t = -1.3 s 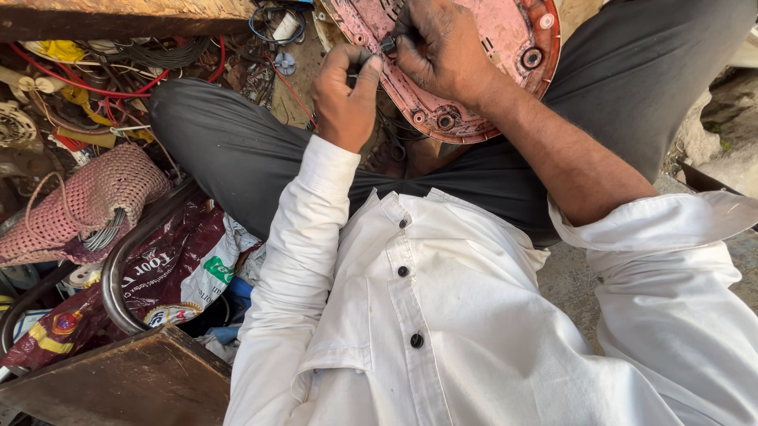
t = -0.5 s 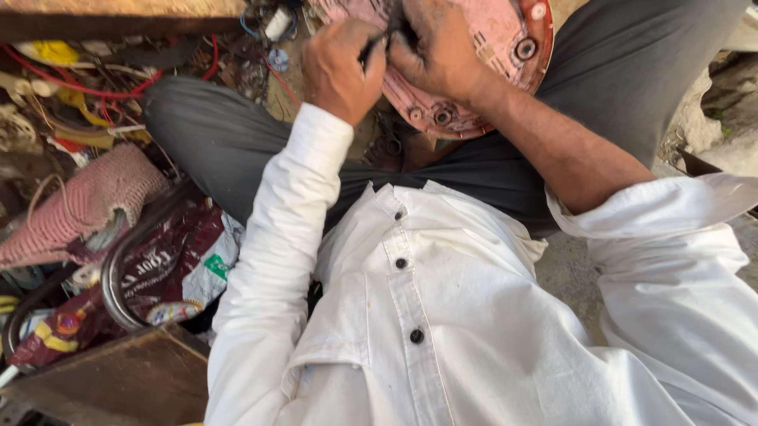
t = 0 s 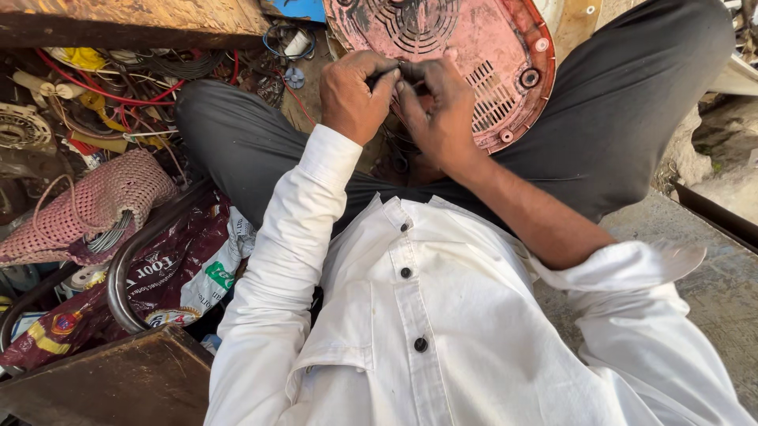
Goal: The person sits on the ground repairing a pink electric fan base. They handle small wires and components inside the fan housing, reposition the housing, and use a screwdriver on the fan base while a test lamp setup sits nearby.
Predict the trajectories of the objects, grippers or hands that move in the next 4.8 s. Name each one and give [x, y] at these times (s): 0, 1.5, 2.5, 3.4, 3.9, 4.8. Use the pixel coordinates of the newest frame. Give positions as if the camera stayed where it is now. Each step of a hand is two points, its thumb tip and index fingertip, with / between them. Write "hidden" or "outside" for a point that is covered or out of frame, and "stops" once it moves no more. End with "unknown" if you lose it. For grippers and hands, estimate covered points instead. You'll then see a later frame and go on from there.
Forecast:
pink plastic vented base cover: [441, 45] [481, 37] [523, 23] [394, 46] [402, 64] [406, 58]
black wire with sleeved end: [399, 73] [426, 65] [436, 43] [397, 52] [384, 63] [384, 43]
left hand: [393, 71]/[391, 66] [415, 79]/[408, 68] [412, 54]/[413, 39] [379, 65]/[388, 66] [370, 81]/[365, 69] [360, 56]/[369, 78]
right hand: [406, 86]/[406, 72] [435, 69]/[436, 50] [589, 6]/outside [458, 97]/[431, 57] [473, 90]/[449, 58] [491, 82]/[471, 57]

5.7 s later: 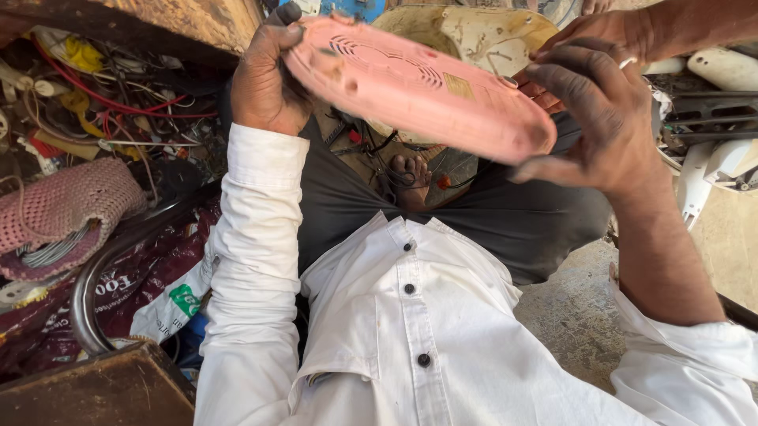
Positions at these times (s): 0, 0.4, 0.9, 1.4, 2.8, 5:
pink plastic vented base cover: [417, 90] [428, 119] [469, 94] [466, 76] [450, 55] hidden
cream motor housing: [462, 53] [462, 53] [462, 53] [462, 53] [462, 53] [463, 102]
black wire with sleeved end: hidden hidden [361, 141] [343, 79] [377, 76] [377, 76]
left hand: [288, 33]/[291, 18] [328, 23]/[333, 16] [327, 148]/[333, 131] [306, 80]/[300, 66] [387, 121]/[346, 55] [458, 122]/[464, 114]
right hand: [510, 173]/[538, 73] [447, 60]/[464, 73] [487, 26]/[450, 57] [459, 33]/[459, 68] [528, 45]/[498, 23] unknown

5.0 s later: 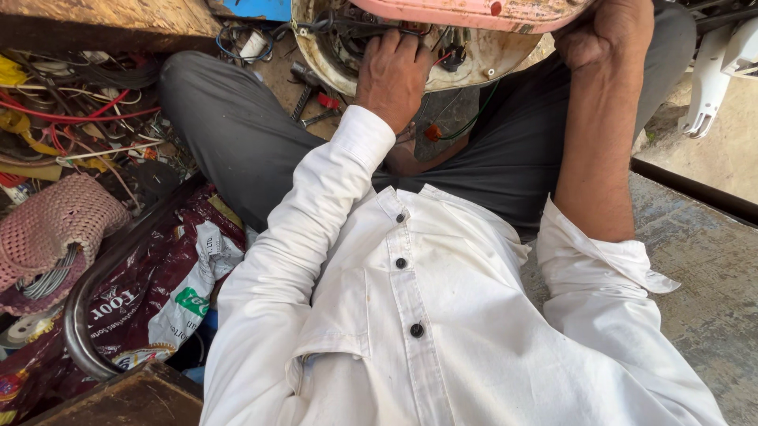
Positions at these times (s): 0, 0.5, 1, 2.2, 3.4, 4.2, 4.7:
pink plastic vented base cover: hidden hidden [464, 8] [393, 31] [383, 24] [391, 9] [407, 8]
left hand: [418, 68]/[424, 56] [447, 50]/[455, 46] [443, 64]/[463, 44] [289, 58]/[270, 33] [279, 63]/[254, 37] [291, 46]/[264, 36] [306, 43]/[279, 38]

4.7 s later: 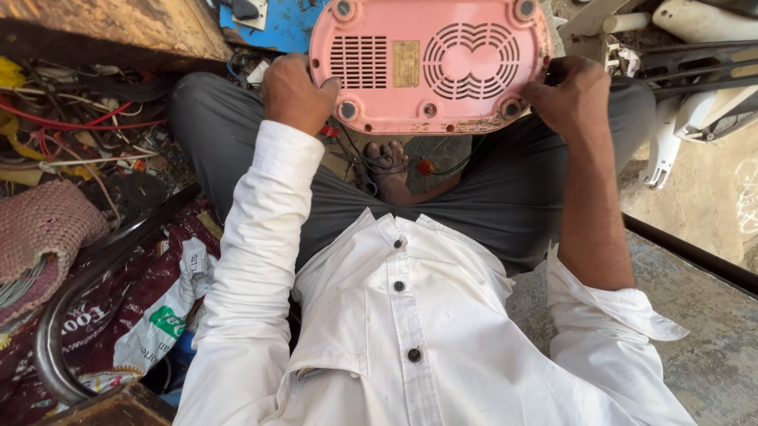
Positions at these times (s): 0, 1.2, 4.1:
pink plastic vented base cover: [429, 63] [457, 63] [441, 72]
left hand: [335, 83]/[311, 76] [379, 12]/outside [336, 66]/[301, 38]
right hand: [526, 83]/[544, 72] [554, 74]/[569, 75] [551, 78]/[564, 72]

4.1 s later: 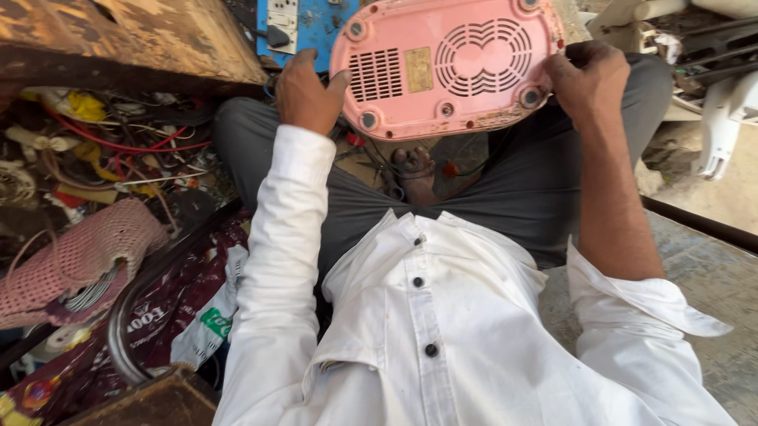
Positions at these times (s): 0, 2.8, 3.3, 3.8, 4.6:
pink plastic vented base cover: [444, 65] hidden [433, 46] [466, 44] [461, 62]

